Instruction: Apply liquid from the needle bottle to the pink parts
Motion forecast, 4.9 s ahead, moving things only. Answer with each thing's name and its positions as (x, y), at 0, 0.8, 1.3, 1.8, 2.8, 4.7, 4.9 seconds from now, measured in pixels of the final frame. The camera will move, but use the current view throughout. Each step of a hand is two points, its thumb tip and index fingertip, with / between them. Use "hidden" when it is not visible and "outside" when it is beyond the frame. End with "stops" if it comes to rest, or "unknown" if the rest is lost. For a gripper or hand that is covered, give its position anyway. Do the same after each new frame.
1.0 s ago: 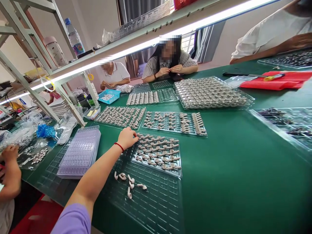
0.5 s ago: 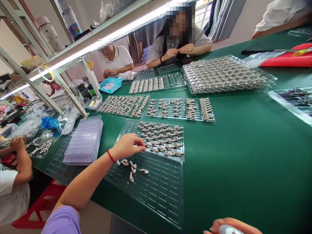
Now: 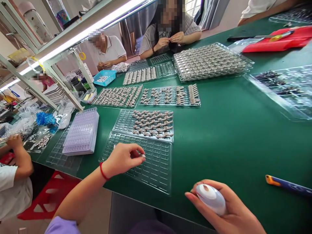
translucent needle bottle: (211, 198) (195, 210) (183, 218) (183, 219) outside (210, 201) (210, 201)
small pale pink part: (143, 156) (145, 196) (145, 194) (145, 194) (172, 226) (174, 227) (174, 228)
left hand: (145, 162)/(145, 160) (141, 198)/(145, 194) (140, 196)/(145, 193) (140, 196)/(145, 194) (175, 229)/(177, 233) (177, 233)/outside (177, 233)/outside

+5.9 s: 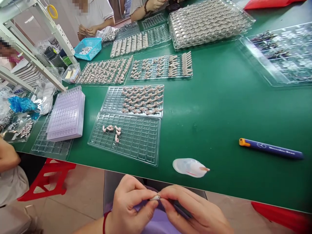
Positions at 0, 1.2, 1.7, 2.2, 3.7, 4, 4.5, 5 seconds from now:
small pale pink part: (156, 198) (148, 189) (152, 198) (151, 199) (149, 197) (149, 197) (151, 202) (155, 207)
left hand: (156, 202)/(161, 198) (150, 194)/(151, 190) (146, 201)/(155, 195) (146, 200)/(155, 197) (151, 200)/(154, 200) (153, 201)/(155, 200) (148, 201)/(156, 200) (141, 204)/(155, 204)
right hand: (164, 198)/(161, 205) (155, 190)/(150, 189) (158, 197)/(161, 182) (161, 196)/(165, 200) (160, 199)/(166, 215) (161, 201)/(170, 221) (159, 203)/(170, 220) (163, 211)/(171, 214)

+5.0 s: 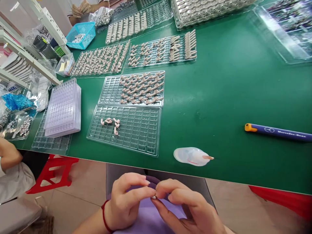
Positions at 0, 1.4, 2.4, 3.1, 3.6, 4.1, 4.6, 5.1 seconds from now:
small pale pink part: (154, 197) (155, 198) (146, 189) (147, 191) (147, 189) (147, 189) (145, 190) (144, 192)
left hand: (141, 195)/(154, 194) (143, 195)/(155, 195) (146, 187)/(151, 188) (146, 187)/(151, 189) (147, 188)/(153, 189) (148, 191)/(154, 193) (143, 187)/(149, 190) (142, 185)/(149, 191)
right hand: (163, 201)/(171, 203) (163, 199)/(169, 204) (157, 190)/(157, 182) (157, 187)/(156, 185) (157, 191)/(157, 186) (156, 192)/(162, 190) (155, 180)/(153, 174) (156, 182)/(159, 187)

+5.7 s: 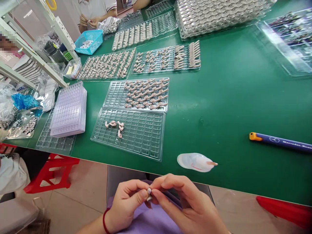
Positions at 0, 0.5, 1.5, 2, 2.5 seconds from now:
small pale pink part: (149, 193) (148, 194) (148, 196) (148, 194) (144, 187)
left hand: (150, 192)/(155, 200) (149, 192)/(157, 203) (150, 192)/(154, 197) (148, 192)/(153, 198) (144, 187)/(147, 187)
right hand: (157, 190)/(163, 192) (155, 191)/(161, 190) (154, 187)/(163, 185) (156, 189)/(162, 185) (157, 191)/(158, 178)

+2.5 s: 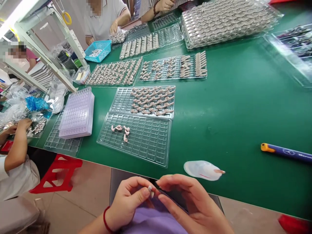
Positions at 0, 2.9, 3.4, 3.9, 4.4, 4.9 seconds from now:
translucent needle bottle: (203, 170) hidden hidden (183, 184) (176, 187) (179, 190)
small pale pink part: (151, 191) (110, 118) stops
small pale pink part: (113, 129) (113, 129) (133, 163) (140, 169) (155, 186) (158, 190)
left hand: (150, 191)/(154, 191) (116, 130)/(110, 134) (134, 165)/(134, 165) (142, 171)/(143, 173) (158, 188)/(159, 194) (164, 193)/(161, 201)

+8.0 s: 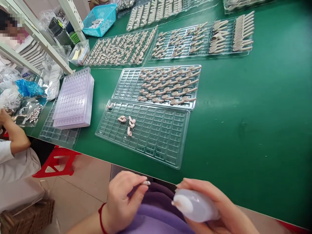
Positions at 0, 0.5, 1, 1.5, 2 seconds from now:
translucent needle bottle: (195, 205) (168, 200) (166, 199) stops
small pale pink part: (146, 183) (150, 181) stops
left hand: (145, 185)/(149, 181) (155, 183)/(152, 187) (156, 181)/(153, 187) (156, 180)/(152, 186) (156, 181)/(153, 185)
right hand: (185, 202)/(182, 184) (175, 191)/(164, 191) (174, 190)/(163, 190) (175, 189)/(162, 189) (173, 189)/(161, 189)

